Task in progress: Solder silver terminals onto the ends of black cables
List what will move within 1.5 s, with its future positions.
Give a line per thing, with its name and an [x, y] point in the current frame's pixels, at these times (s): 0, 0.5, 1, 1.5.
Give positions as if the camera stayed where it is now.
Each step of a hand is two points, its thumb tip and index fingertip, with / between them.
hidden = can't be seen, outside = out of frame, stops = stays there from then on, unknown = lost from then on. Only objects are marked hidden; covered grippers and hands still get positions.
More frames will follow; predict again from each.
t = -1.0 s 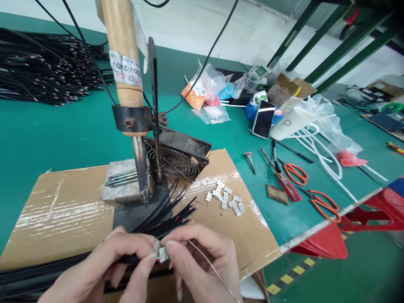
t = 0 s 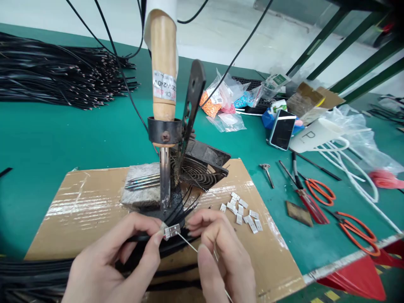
silver USB terminal: [172, 231] [168, 214] stops
black cable: [140, 238] [136, 224] stops
left hand: [153, 235]/[155, 234] [154, 217]/[157, 222] [153, 214]/[153, 222] [155, 214]/[156, 222]
right hand: [203, 237]/[204, 262] [184, 233]/[187, 250] [184, 233]/[187, 246] [182, 230]/[185, 246]

